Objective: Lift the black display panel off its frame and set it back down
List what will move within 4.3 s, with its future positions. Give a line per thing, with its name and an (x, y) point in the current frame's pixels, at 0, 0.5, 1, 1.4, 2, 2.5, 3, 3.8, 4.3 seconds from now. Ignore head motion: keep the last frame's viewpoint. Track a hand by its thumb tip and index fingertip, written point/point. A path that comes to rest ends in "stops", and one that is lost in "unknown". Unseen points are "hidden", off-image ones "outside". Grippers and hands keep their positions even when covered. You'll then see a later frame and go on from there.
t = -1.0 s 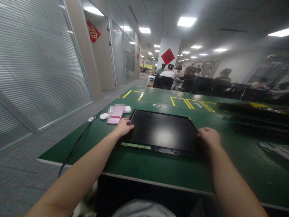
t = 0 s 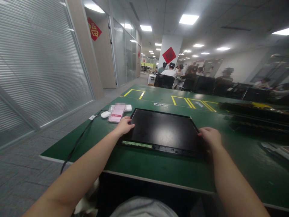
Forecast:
left hand: (134, 125)/(133, 122) (135, 125)/(134, 123) (145, 138)/(148, 131) (147, 144)/(150, 138) (148, 144)/(150, 138) (147, 143)/(150, 139) (141, 127)/(141, 124) (129, 124)/(130, 123) (136, 137)/(138, 123)
right hand: (201, 130)/(199, 131) (201, 130)/(199, 131) (194, 130)/(192, 126) (188, 133)/(186, 127) (188, 134)/(185, 130) (188, 134)/(185, 130) (199, 130)/(197, 127) (197, 134)/(196, 132) (197, 134)/(197, 132)

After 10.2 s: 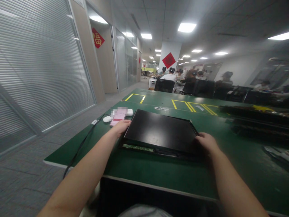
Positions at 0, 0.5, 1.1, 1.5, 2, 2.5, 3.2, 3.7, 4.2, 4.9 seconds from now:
black display panel: (163, 130) (163, 131) (162, 131) (163, 130) (163, 126) (168, 123) hidden hidden (217, 126) (220, 128)
left hand: (137, 124)/(135, 124) (136, 121)/(134, 125) (137, 125)/(134, 127) (137, 125)/(134, 126) (139, 121)/(137, 119) (135, 118)/(133, 117) (130, 114)/(129, 114) (140, 129)/(140, 127) (139, 131)/(140, 129) (140, 132)/(140, 130)
right hand: (196, 137)/(196, 135) (196, 137)/(195, 136) (196, 137)/(195, 135) (196, 137)/(195, 135) (196, 132)/(196, 132) (207, 124)/(199, 124) unknown

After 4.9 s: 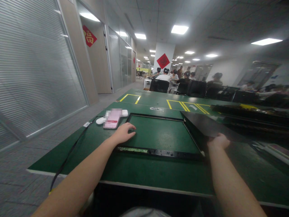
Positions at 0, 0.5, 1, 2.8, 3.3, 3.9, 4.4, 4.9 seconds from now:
black display panel: (212, 127) (209, 126) (207, 126) (198, 121) (176, 121) (165, 120) (165, 115) (163, 123)
left hand: (135, 133)/(136, 131) (134, 133)/(135, 131) (134, 135)/(137, 130) (134, 128)/(135, 123) (128, 118)/(127, 117) (129, 120)/(127, 113) (129, 120)/(125, 114) (133, 123)/(129, 118)
right hand: (216, 134)/(222, 133) (212, 135)/(217, 134) (211, 135)/(214, 132) (211, 128)/(213, 126) (208, 128)/(209, 125) (196, 129)/(194, 123) (195, 126)/(195, 122) (192, 129)/(192, 126)

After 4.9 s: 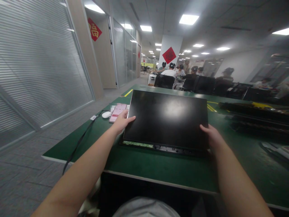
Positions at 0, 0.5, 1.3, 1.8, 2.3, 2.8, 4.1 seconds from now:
left hand: (138, 118)/(134, 113) (139, 122)/(134, 116) stops

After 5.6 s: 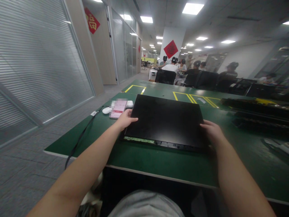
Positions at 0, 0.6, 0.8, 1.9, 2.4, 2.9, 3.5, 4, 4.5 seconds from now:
left hand: (139, 120)/(135, 112) (135, 118)/(135, 114) (132, 117)/(134, 113) (137, 119)/(138, 114) (138, 119)/(138, 116) (138, 120)/(138, 117) (138, 120)/(138, 118) (139, 118)/(137, 114) (138, 118)/(136, 115)
right hand: (199, 126)/(200, 120) (202, 125)/(203, 121) (201, 125)/(202, 121) (201, 125)/(201, 124) (198, 126)/(198, 125) stops

